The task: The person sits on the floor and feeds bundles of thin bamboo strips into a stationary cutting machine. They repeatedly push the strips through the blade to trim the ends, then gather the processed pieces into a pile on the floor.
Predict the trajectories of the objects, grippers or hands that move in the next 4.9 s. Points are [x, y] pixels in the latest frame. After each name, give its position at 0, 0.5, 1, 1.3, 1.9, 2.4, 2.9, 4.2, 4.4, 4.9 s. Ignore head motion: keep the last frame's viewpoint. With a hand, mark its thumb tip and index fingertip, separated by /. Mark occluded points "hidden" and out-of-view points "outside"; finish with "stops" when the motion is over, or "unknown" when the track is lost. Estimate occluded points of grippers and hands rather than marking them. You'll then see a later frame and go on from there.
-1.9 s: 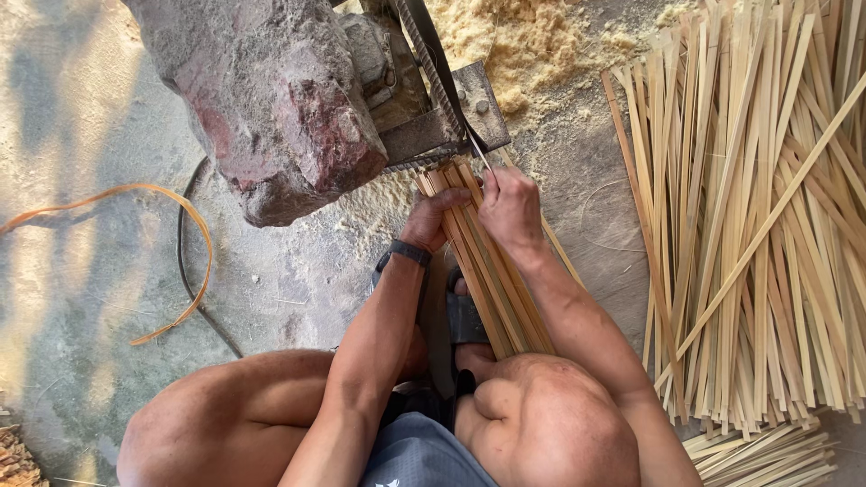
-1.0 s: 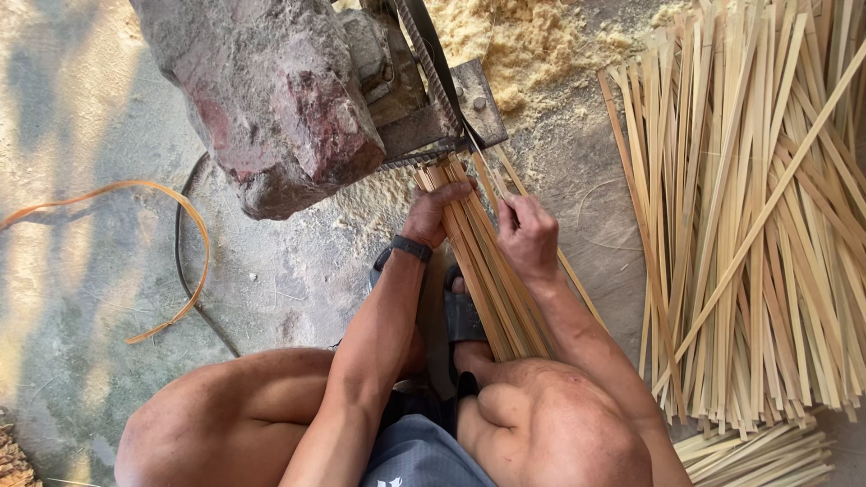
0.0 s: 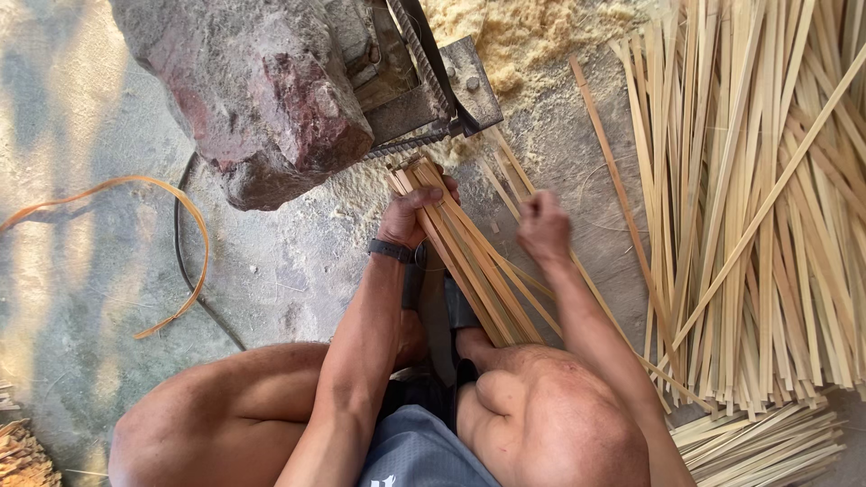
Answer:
bundle of bamboo strips: [468, 257] [480, 252] [486, 251] [484, 252] [487, 252] [486, 254] [487, 250] stops
thin bamboo strip: hidden [517, 224] [511, 245] hidden hidden hidden hidden hidden hidden hidden
thin bamboo strip: hidden hidden hidden hidden hidden [519, 223] [524, 247] hidden hidden hidden
thin bamboo strip: hidden hidden hidden hidden hidden hidden hidden [512, 212] [534, 220] hidden
left hand: [436, 191]/[441, 171] [454, 178]/[460, 174] [461, 179]/[469, 174] [456, 181]/[467, 170] [458, 183]/[467, 171] [458, 178]/[456, 169] [462, 174]/[462, 166] stops
right hand: [525, 203]/[528, 209] [485, 170]/[487, 158] [498, 226]/[508, 206] [493, 182]/[494, 169] [491, 230]/[497, 215] [495, 180]/[498, 175] [500, 223]/[507, 207] [473, 143]/[474, 145] [506, 185]/[516, 175] [493, 170]/[494, 171]

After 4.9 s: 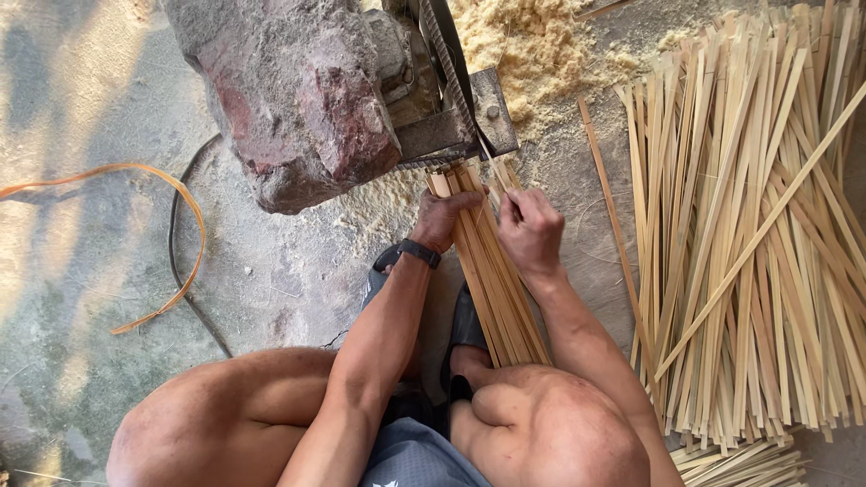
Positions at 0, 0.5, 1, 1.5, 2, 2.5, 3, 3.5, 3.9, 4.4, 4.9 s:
thin bamboo strip: [529, 241] [528, 265] hidden hidden hidden hidden hidden hidden hidden hidden hidden
thin bamboo strip: hidden hidden [517, 241] [533, 262] hidden hidden hidden hidden hidden hidden hidden
thin bamboo strip: hidden hidden hidden hidden hidden [528, 240] [523, 264] hidden hidden hidden hidden
thin bamboo strip: hidden hidden hidden hidden hidden hidden hidden [526, 243] [524, 264] hidden hidden
thin bamboo strip: hidden hidden hidden hidden hidden hidden hidden hidden hidden [523, 241] [533, 271]
right hand: [506, 196]/[507, 196] [514, 236]/[519, 224] [492, 175]/[492, 171] [514, 231]/[518, 222] [500, 182]/[499, 180] [502, 194]/[504, 194] [513, 235]/[519, 228] [502, 187]/[504, 183] [504, 238]/[507, 229] [496, 175]/[496, 181] [516, 249]/[515, 240]

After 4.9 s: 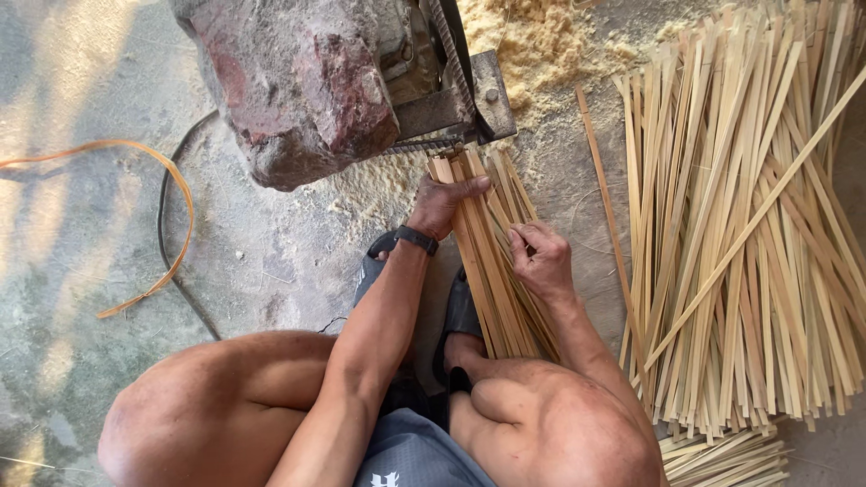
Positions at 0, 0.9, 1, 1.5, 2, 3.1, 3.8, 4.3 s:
thin bamboo strip: hidden hidden hidden [491, 260] [527, 237] hidden hidden hidden
thin bamboo strip: hidden hidden hidden hidden hidden [518, 250] [528, 227] [561, 244]
left hand: [482, 182]/[479, 170] [479, 184]/[478, 176] [477, 186]/[477, 176] [470, 181]/[466, 163] [460, 193]/[465, 161] [460, 193]/[463, 177] [458, 192]/[457, 171] [464, 190]/[466, 179]
right hand: [511, 233]/[510, 224] [505, 231]/[505, 223] [511, 226]/[508, 220] [481, 252]/[483, 241] [510, 213]/[511, 200] [496, 228]/[500, 214] [498, 174]/[500, 181] [540, 215]/[543, 217]

